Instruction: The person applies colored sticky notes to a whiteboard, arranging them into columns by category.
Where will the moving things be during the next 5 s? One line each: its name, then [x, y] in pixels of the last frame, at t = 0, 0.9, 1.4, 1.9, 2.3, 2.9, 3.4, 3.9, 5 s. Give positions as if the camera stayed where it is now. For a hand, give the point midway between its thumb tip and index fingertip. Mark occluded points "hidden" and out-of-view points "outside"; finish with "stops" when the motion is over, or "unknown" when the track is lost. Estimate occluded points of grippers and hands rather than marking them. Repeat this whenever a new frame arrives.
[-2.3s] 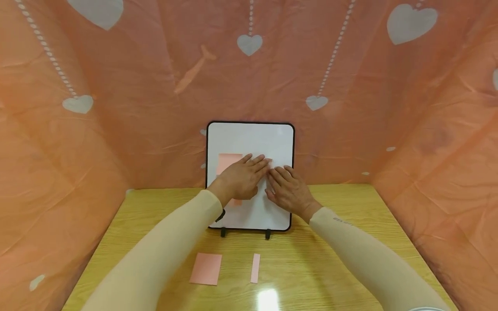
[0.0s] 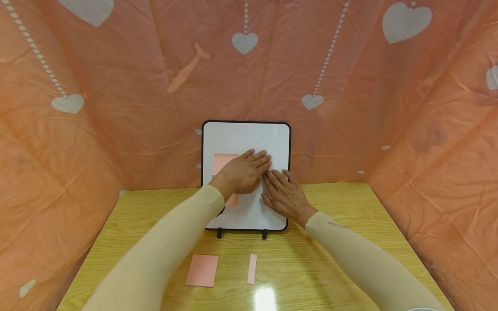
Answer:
right hand: [260, 184] [261, 184] [260, 185] [260, 184] [259, 186] [260, 187] [260, 188] [264, 195] [256, 245]

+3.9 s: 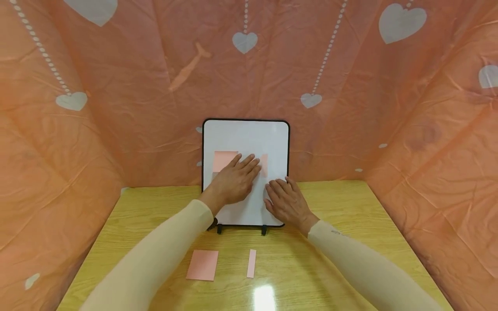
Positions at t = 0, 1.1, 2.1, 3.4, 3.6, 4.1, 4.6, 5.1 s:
left hand: [253, 175] [236, 235] [248, 274] unknown
right hand: [263, 192] [256, 241] [251, 278] [250, 281] [249, 280] [250, 275] [251, 272] [250, 269]

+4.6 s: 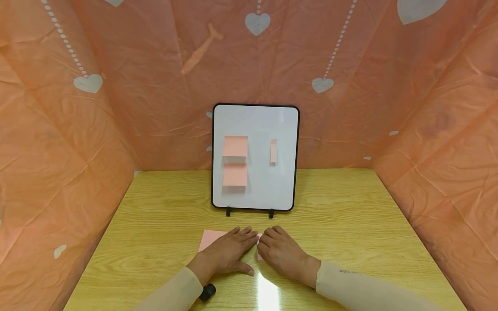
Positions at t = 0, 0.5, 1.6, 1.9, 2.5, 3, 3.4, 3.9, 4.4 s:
narrow pink sticky note: [259, 242] [259, 240] [261, 236] [262, 229] [273, 187] [274, 177] stops
left hand: [255, 254] [255, 254] [255, 270] unknown
right hand: [258, 251] [258, 248] [259, 236] [261, 224] [272, 190] [272, 180] stops

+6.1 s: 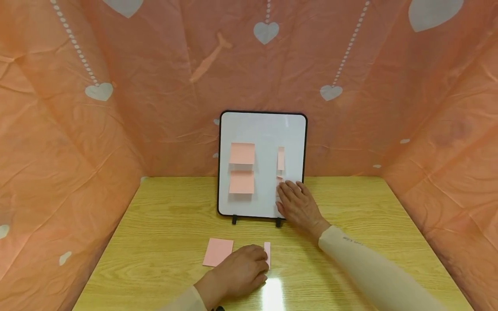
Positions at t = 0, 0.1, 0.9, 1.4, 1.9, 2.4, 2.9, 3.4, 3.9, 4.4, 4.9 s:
left hand: [264, 275] [266, 272] [272, 198] [274, 189] [270, 188] [275, 188] [273, 187] [273, 190] [276, 188] [272, 187] unknown

